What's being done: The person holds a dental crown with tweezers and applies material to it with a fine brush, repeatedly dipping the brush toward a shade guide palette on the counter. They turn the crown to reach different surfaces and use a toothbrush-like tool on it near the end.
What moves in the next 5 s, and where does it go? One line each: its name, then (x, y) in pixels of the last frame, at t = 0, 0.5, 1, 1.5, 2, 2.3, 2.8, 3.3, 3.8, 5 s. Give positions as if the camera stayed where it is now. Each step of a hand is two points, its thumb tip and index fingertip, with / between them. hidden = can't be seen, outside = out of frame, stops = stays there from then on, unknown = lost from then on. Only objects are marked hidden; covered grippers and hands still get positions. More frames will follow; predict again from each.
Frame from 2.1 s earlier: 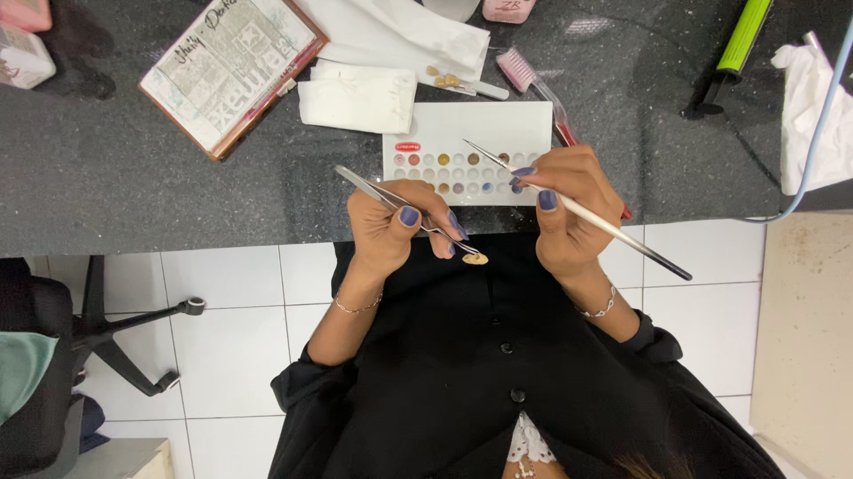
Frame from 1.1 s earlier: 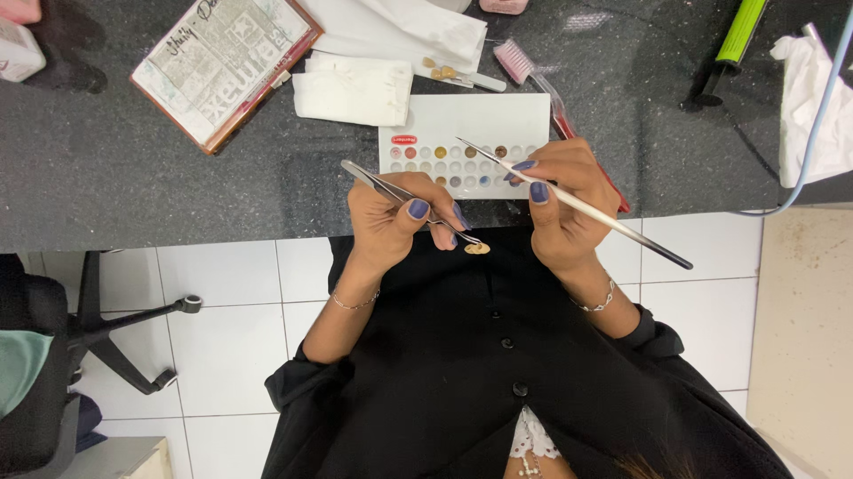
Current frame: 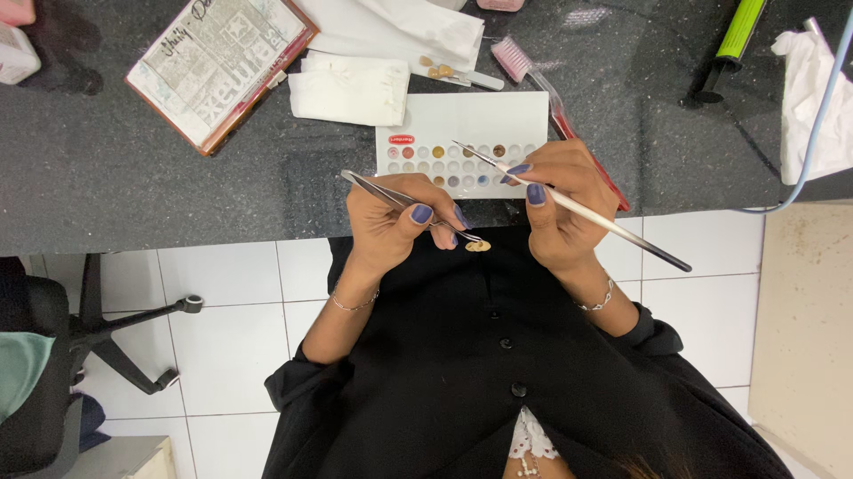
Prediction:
metal tweezers: (408, 205) (408, 205) (405, 205) (407, 204) (410, 205) (412, 205) (411, 205) (411, 205) (411, 204) (375, 173)
small beige dental crown: (477, 246) (479, 245) (479, 245) (480, 244) (481, 246) (482, 246) (480, 247) (482, 245) (483, 247) (473, 175)
fine white-handled brush: (572, 205) (586, 200) (545, 191) (526, 185) (514, 197) (514, 196) (515, 196) (509, 189) (524, 190) (540, 198)
left hand: (423, 209)/(451, 208) (425, 209)/(449, 208) (418, 209)/(447, 208) (426, 206)/(450, 206) (429, 206)/(453, 206) (429, 206)/(452, 207) (428, 207)/(452, 207) (429, 206)/(451, 208) (429, 207)/(455, 208) (370, 167)/(402, 160)
right hand: (531, 182)/(527, 172) (551, 184)/(566, 173) (520, 173)/(519, 160) (507, 178)/(513, 159) (501, 192)/(494, 175) (502, 193)/(495, 176) (501, 193)/(492, 177) (502, 191)/(491, 175) (509, 185)/(508, 166) (503, 176)/(505, 170)

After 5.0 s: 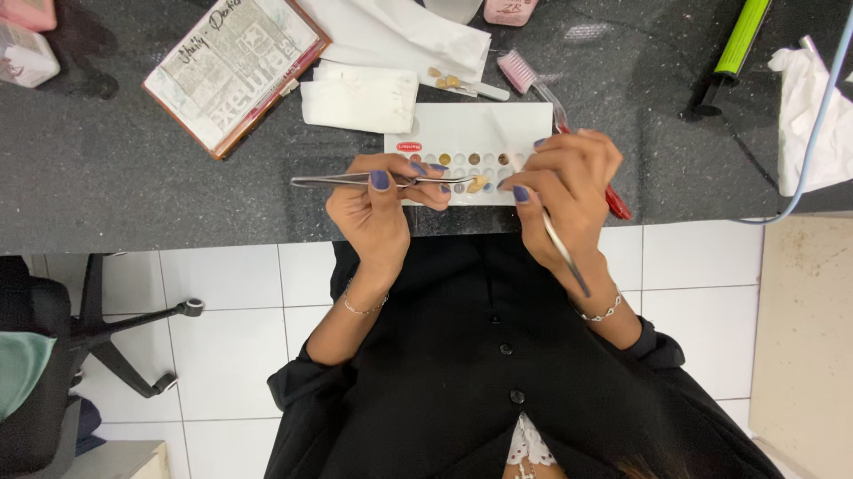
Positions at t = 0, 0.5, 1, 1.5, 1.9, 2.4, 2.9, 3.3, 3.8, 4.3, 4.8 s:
metal tweezers: (380, 181) (380, 194) (381, 204) (382, 203) (386, 201) (390, 204) (387, 206) (385, 205) (389, 207) (395, 205) (400, 204)
small beige dental crown: (476, 184) (476, 210) (475, 217) (474, 217) (475, 216) (476, 219) (474, 219) (474, 220) (476, 221) stops
fine white-handled brush: (541, 208) (542, 223) (544, 220) (532, 215) (542, 202) (519, 204) (533, 207) (566, 213) (554, 213) stops
left hand: (376, 174)/(406, 168) (381, 188)/(412, 183) (383, 203)/(415, 192) (385, 200)/(415, 191) (390, 199)/(419, 191) (392, 204)/(422, 193) (387, 206)/(419, 194) (387, 206)/(418, 195) (394, 205)/(424, 194) (401, 204)/(427, 197) (404, 205)/(433, 197)
right hand: (505, 186)/(507, 180) (508, 191)/(519, 199) (513, 177)/(523, 202) (491, 193)/(513, 188) (499, 195)/(525, 184) (499, 198)/(499, 187) (509, 188)/(508, 190) (540, 194)/(551, 204) (536, 189)/(540, 203) (536, 187)/(539, 217) (548, 183)/(550, 214)

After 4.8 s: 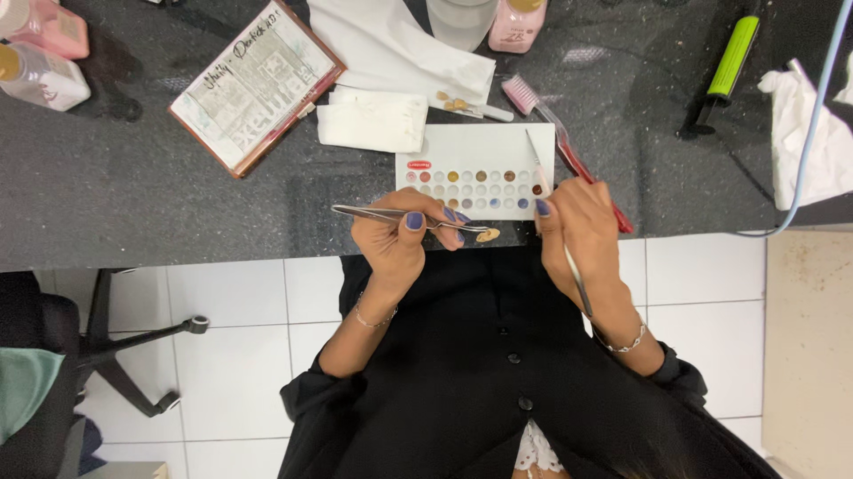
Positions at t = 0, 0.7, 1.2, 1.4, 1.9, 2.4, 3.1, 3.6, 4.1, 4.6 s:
metal tweezers: (409, 220) (418, 222) stops
fine white-handled brush: (558, 225) (575, 226) (582, 229) (581, 230) (581, 229) (582, 229) (580, 228) (574, 224) (570, 225) (565, 233)
left hand: (413, 220)/(440, 213) (427, 218)/(450, 215) (437, 217)/(457, 214) stops
right hand: (552, 199)/(554, 229) (571, 198)/(567, 232) (574, 199)/(570, 234) (572, 199)/(570, 235) (570, 200)/(572, 234) (569, 201)/(575, 234) (567, 200)/(568, 231) (556, 199)/(562, 230) (553, 201)/(559, 230) (550, 205)/(554, 231)

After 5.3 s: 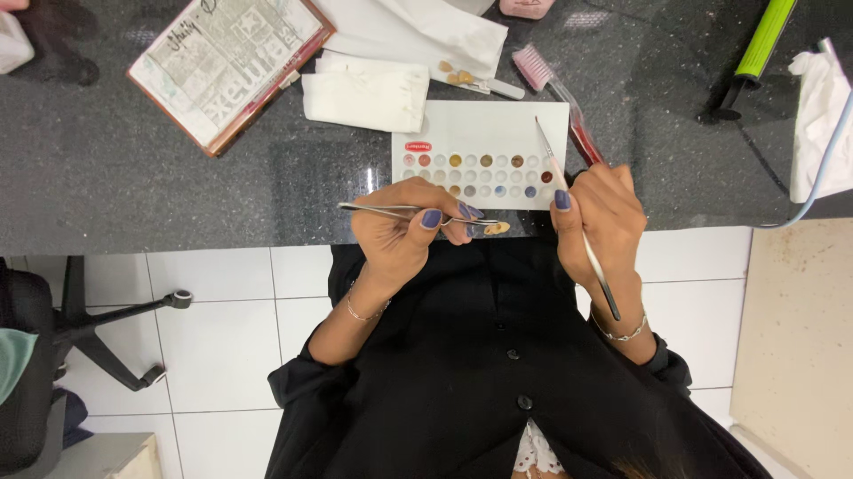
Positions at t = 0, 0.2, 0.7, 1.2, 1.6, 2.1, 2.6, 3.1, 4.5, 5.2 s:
fine white-handled brush: (577, 218) (577, 219) (576, 216) (591, 222) (595, 231) (628, 262) (611, 240) (625, 270) (601, 232) (620, 202)
right hand: (559, 189)/(566, 222) (558, 189)/(566, 220) (557, 187)/(565, 216) (581, 200)/(568, 223) (590, 224)/(574, 232) (609, 290)/(605, 263) (617, 233)/(585, 230) (637, 281)/(601, 261) (611, 224)/(579, 224) (607, 200)/(604, 172)

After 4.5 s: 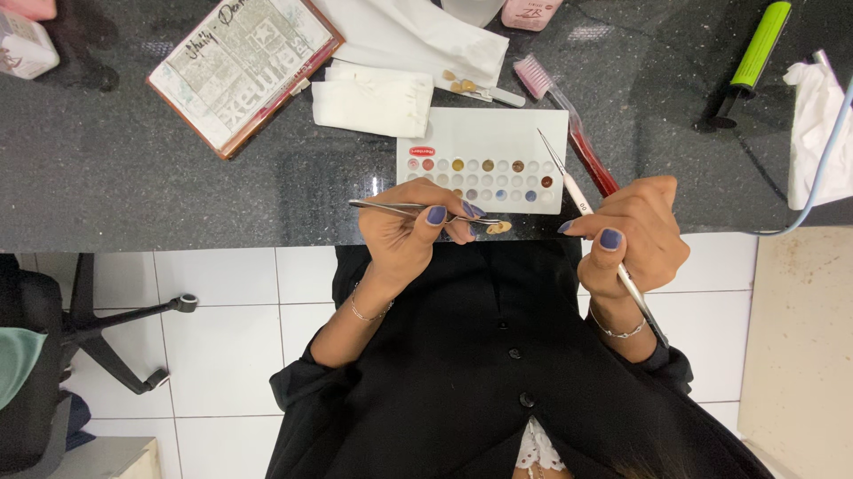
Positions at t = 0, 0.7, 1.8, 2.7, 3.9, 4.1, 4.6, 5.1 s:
fine white-handled brush: (602, 237) (621, 207) (568, 207) (547, 223) (578, 189) stops
right hand: (611, 228)/(581, 229) (607, 205)/(605, 177) (557, 206)/(564, 200) (533, 214)/(543, 213) (560, 169)/(569, 175) (559, 170)/(570, 177) (569, 168)/(578, 170) (576, 168)/(579, 159)

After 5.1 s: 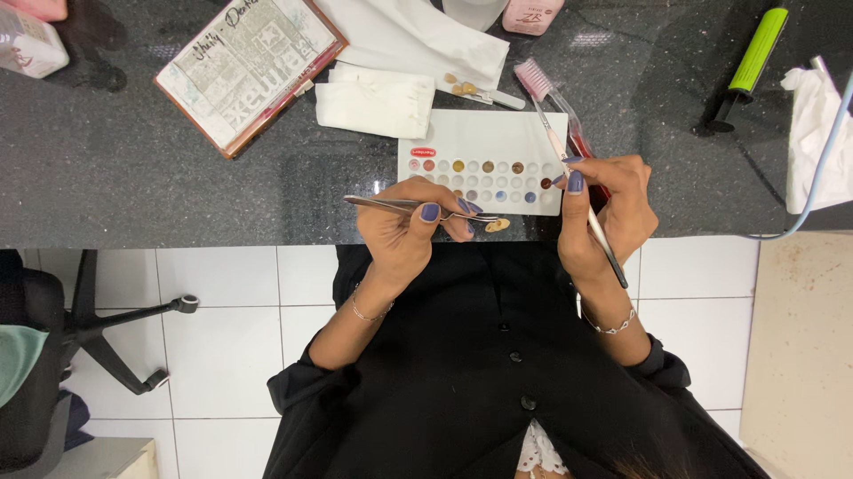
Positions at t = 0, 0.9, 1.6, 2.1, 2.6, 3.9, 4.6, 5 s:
metal tweezers: (421, 210) (421, 207) (413, 211) (413, 211) (407, 210) stops
fine white-handled brush: (580, 192) (568, 330) (633, 224) (597, 214) (530, 202) (497, 188) (560, 156) (626, 173)
left hand: (432, 206)/(453, 203) (428, 203)/(452, 201) (422, 209)/(446, 204) (424, 206)/(449, 203) (411, 210)/(443, 205) stops
right hand: (575, 172)/(578, 163) (543, 308)/(558, 309) (612, 205)/(602, 186) (559, 180)/(565, 174) (510, 191)/(504, 176) (511, 209)/(486, 183) (553, 170)/(565, 167) (621, 184)/(636, 150)

